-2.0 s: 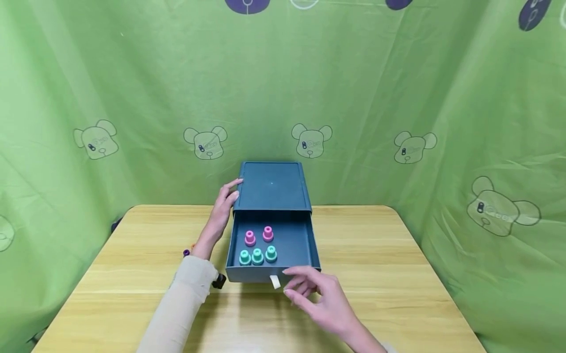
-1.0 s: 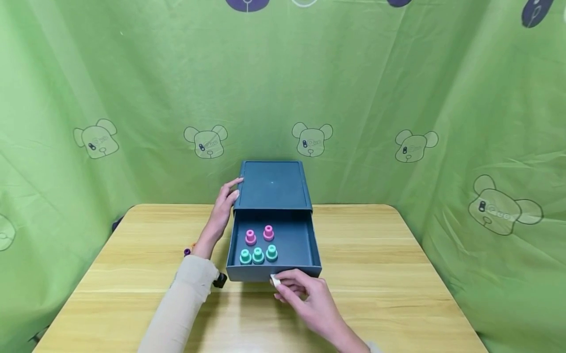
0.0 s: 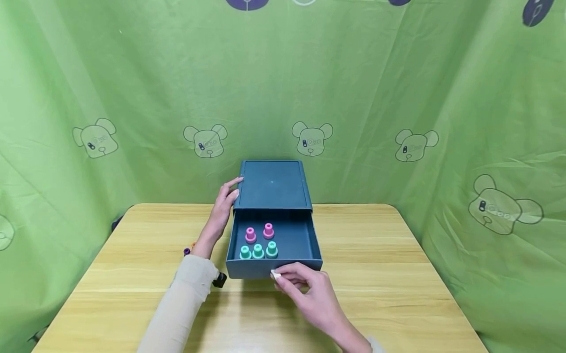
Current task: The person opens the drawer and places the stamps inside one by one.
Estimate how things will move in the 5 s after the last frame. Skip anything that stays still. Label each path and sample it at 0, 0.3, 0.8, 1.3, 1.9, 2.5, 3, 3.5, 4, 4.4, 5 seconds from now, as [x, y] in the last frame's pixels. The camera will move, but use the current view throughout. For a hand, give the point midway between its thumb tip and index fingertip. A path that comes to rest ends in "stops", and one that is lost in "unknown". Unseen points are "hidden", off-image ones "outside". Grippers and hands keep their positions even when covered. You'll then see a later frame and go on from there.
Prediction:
dark teal drawer with white pull tab: [274, 250] [275, 250] [274, 247] [275, 242] [274, 236] [274, 230] [273, 226] [273, 222] stops
right hand: [288, 274] [289, 273] [287, 269] [289, 259] [288, 248] [289, 238] [287, 231] [287, 226] stops

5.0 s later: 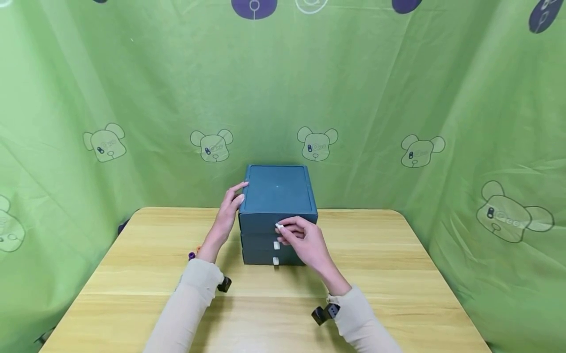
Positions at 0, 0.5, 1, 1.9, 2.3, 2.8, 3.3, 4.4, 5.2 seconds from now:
right hand: [293, 226] [293, 225] [293, 226] [298, 230] [300, 243] [293, 247] [290, 244] [291, 246] [290, 255]

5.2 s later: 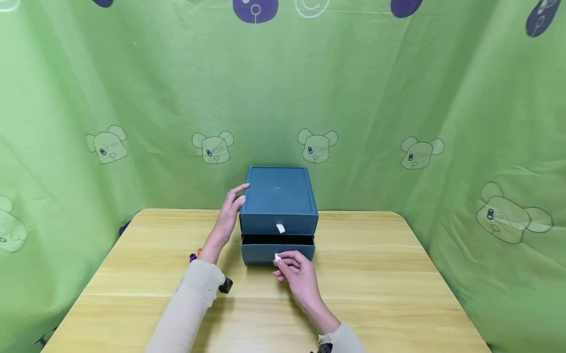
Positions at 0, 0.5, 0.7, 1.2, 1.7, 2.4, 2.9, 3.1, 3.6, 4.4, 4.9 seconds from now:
dark teal drawer with white pull tab: [278, 251] [278, 253] [279, 255] [278, 259] [279, 265] [280, 272] stops
left hand: [260, 190] [261, 190] [261, 190] [260, 190] [260, 189] [260, 189] [260, 189] [256, 190] [245, 210] [209, 248] [211, 255]
right hand: [290, 256] [292, 264] [292, 267] [292, 274] [292, 285] [294, 304] stops

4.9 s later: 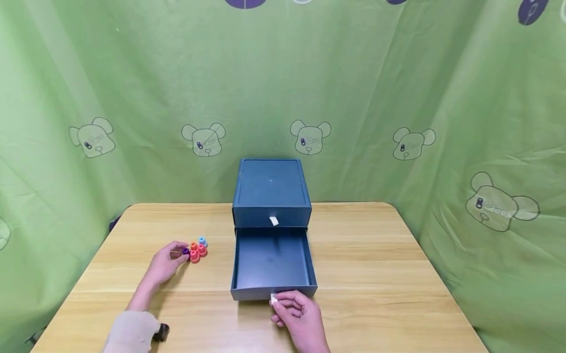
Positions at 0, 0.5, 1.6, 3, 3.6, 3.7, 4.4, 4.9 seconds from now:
purple stamp: [187, 253] [186, 253] [200, 234] [278, 251] [292, 261] [294, 264] [298, 270] [298, 272]
left hand: [204, 250] [203, 251] [218, 232] [295, 250] [310, 261] [311, 262] [315, 269] [314, 270]

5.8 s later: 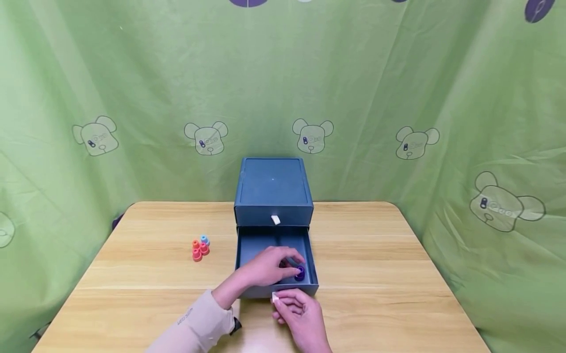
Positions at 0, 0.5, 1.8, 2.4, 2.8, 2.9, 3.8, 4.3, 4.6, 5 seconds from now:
left hand: [315, 265] [302, 249] [221, 230] [211, 233] [214, 237] [214, 238] [214, 239] [214, 240] [214, 241] [212, 237]

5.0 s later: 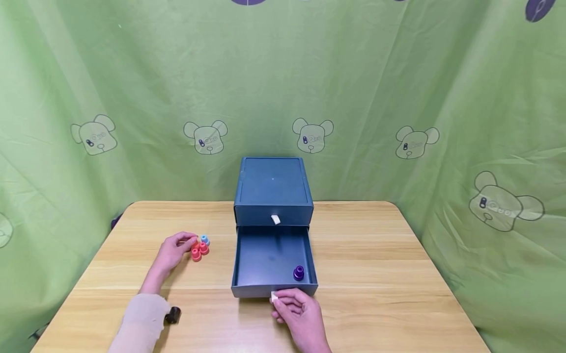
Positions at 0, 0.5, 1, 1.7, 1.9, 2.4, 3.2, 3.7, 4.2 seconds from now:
orange stamp: [195, 243] [196, 235] [206, 231] [225, 231] [231, 232] [248, 236] [272, 245] [283, 253] [288, 258]
left hand: [212, 236] [213, 227] [223, 224] [242, 225] [247, 226] [265, 230] [288, 240] [300, 248] [305, 255]

